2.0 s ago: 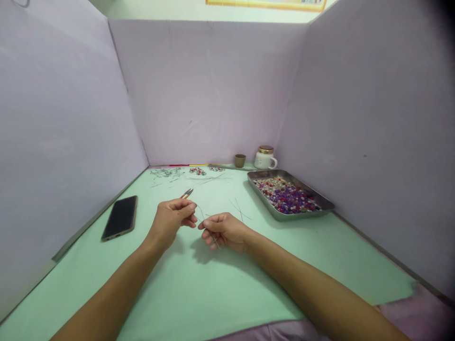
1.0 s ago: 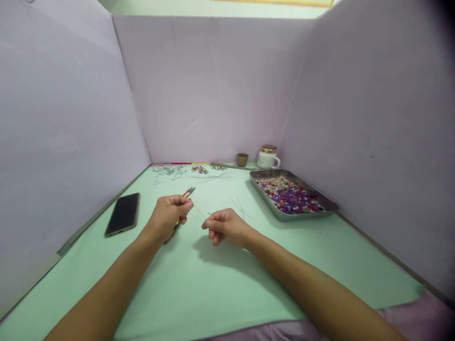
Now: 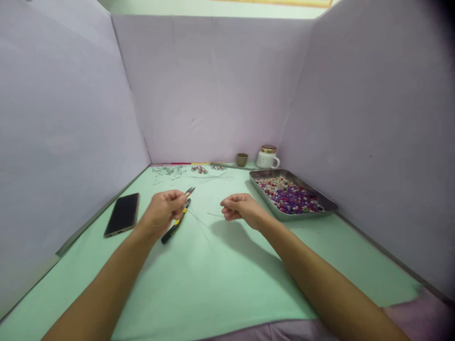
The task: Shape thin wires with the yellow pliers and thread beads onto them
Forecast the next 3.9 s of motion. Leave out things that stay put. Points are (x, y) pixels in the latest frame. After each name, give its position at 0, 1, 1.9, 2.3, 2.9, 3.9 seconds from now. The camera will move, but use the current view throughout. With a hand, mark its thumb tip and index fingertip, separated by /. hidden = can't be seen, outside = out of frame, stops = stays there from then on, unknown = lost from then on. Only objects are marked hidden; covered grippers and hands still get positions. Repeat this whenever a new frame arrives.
thin wire: (198, 218) (209, 220) (207, 217) (204, 214) (208, 219) (205, 211)
left hand: (187, 199)/(182, 204) (212, 219)/(208, 223) (206, 217)/(203, 225) (197, 203)/(198, 213) (205, 219)/(208, 224) (204, 209)/(207, 210)
right hand: (220, 205)/(220, 210) (211, 224)/(210, 230) (208, 226)/(208, 236) (207, 221)/(204, 229) (208, 225)/(206, 232) (208, 216)/(205, 222)

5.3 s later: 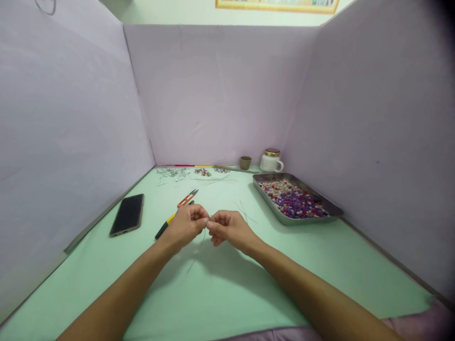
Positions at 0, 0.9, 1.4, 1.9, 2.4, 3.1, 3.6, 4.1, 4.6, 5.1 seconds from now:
thin wire: (206, 227) (211, 220) (208, 221) (209, 222) (210, 217) (217, 218) (216, 239) (205, 228) (205, 217) (207, 210)
left hand: (211, 222)/(207, 224) (203, 237)/(206, 237) (210, 219)/(207, 218) (209, 221)/(209, 221) (205, 216)/(204, 216) (207, 215)/(204, 217) (207, 233)/(208, 232) (210, 219)/(207, 218) (204, 214)/(203, 211) (203, 210)/(200, 208)
right hand: (207, 223)/(210, 228) (214, 217)/(215, 223) (210, 221)/(210, 221) (209, 224)/(215, 217) (218, 225)/(221, 218) (248, 198)/(248, 199) (227, 216)/(229, 216) (223, 209)/(224, 214) (218, 220)/(217, 223) (219, 219)/(220, 223)

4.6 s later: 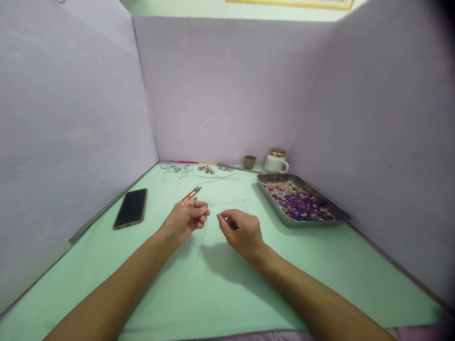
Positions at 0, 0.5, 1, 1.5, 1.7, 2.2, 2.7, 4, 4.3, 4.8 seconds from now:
right hand: (222, 218)/(221, 221) (223, 217)/(223, 222) (220, 219)/(221, 223) (220, 219)/(220, 224) (221, 217)/(221, 223) (220, 217)/(220, 222) (220, 219)/(220, 223) (219, 224)/(218, 228) (218, 225)/(217, 231) (214, 231)/(215, 233)

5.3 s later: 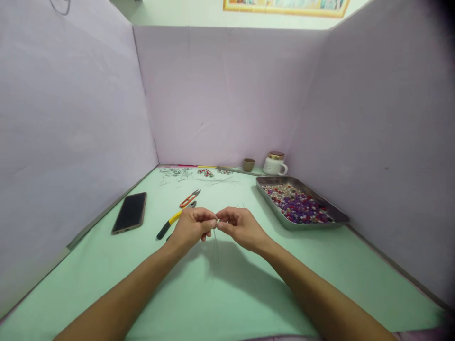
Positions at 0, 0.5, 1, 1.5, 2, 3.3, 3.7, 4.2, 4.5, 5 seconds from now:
yellow and black pliers: (175, 219) (175, 219) (175, 219) (175, 219) (175, 219) (175, 219) (175, 219) (189, 212) (188, 214) (218, 222)
thin wire: (215, 227) (216, 227) (218, 227) (217, 225) (217, 228) (216, 223) (218, 219) (229, 200) (236, 196) (250, 194)
left hand: (217, 223)/(217, 225) (219, 223)/(220, 210) (221, 229)/(219, 220) (219, 232)/(215, 239) (207, 228)/(205, 233) (213, 221)/(212, 232) (210, 214)/(207, 225) (188, 217)/(186, 210) (181, 229)/(183, 222) (205, 242)/(224, 227)
right hand: (217, 225)/(214, 222) (218, 220)/(219, 225) (219, 216)/(220, 222) (219, 217)/(219, 223) (218, 221)/(222, 226) (217, 218)/(217, 223) (223, 212)/(225, 219) (233, 202)/(235, 209) (239, 198)/(241, 204) (252, 190)/(254, 196)

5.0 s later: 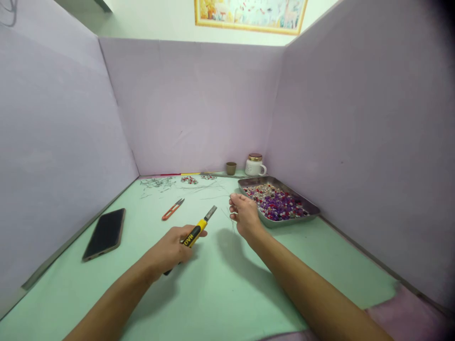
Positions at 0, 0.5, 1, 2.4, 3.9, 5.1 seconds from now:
thin wire: (229, 199) (220, 205) (218, 205) (217, 206) (214, 216) (213, 212)
left hand: (186, 256)/(206, 236) (196, 259)/(214, 238) (194, 252)/(208, 240) (191, 255)/(204, 242) (190, 260)/(200, 248) (188, 259)/(195, 252)
right hand: (230, 195)/(232, 200) (221, 203)/(223, 209) (219, 205)/(223, 211) (218, 207)/(221, 212) (214, 217)/(217, 221) (214, 213)/(217, 218)

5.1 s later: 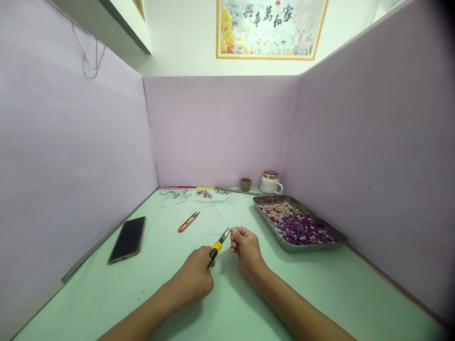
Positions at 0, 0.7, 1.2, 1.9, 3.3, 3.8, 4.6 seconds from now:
yellow and black pliers: (216, 248) (217, 245) (217, 245) (196, 233) (215, 254) stops
left hand: (203, 275)/(211, 268) (206, 275)/(216, 266) (208, 273)/(219, 262) (193, 250)/(193, 249) (199, 277)/(216, 267) (196, 279)/(216, 267) (198, 282)/(211, 266)
right hand: (230, 229)/(233, 235) (233, 224)/(233, 228) (234, 224)/(234, 225) (232, 234)/(232, 235) (237, 227)/(240, 230) stops

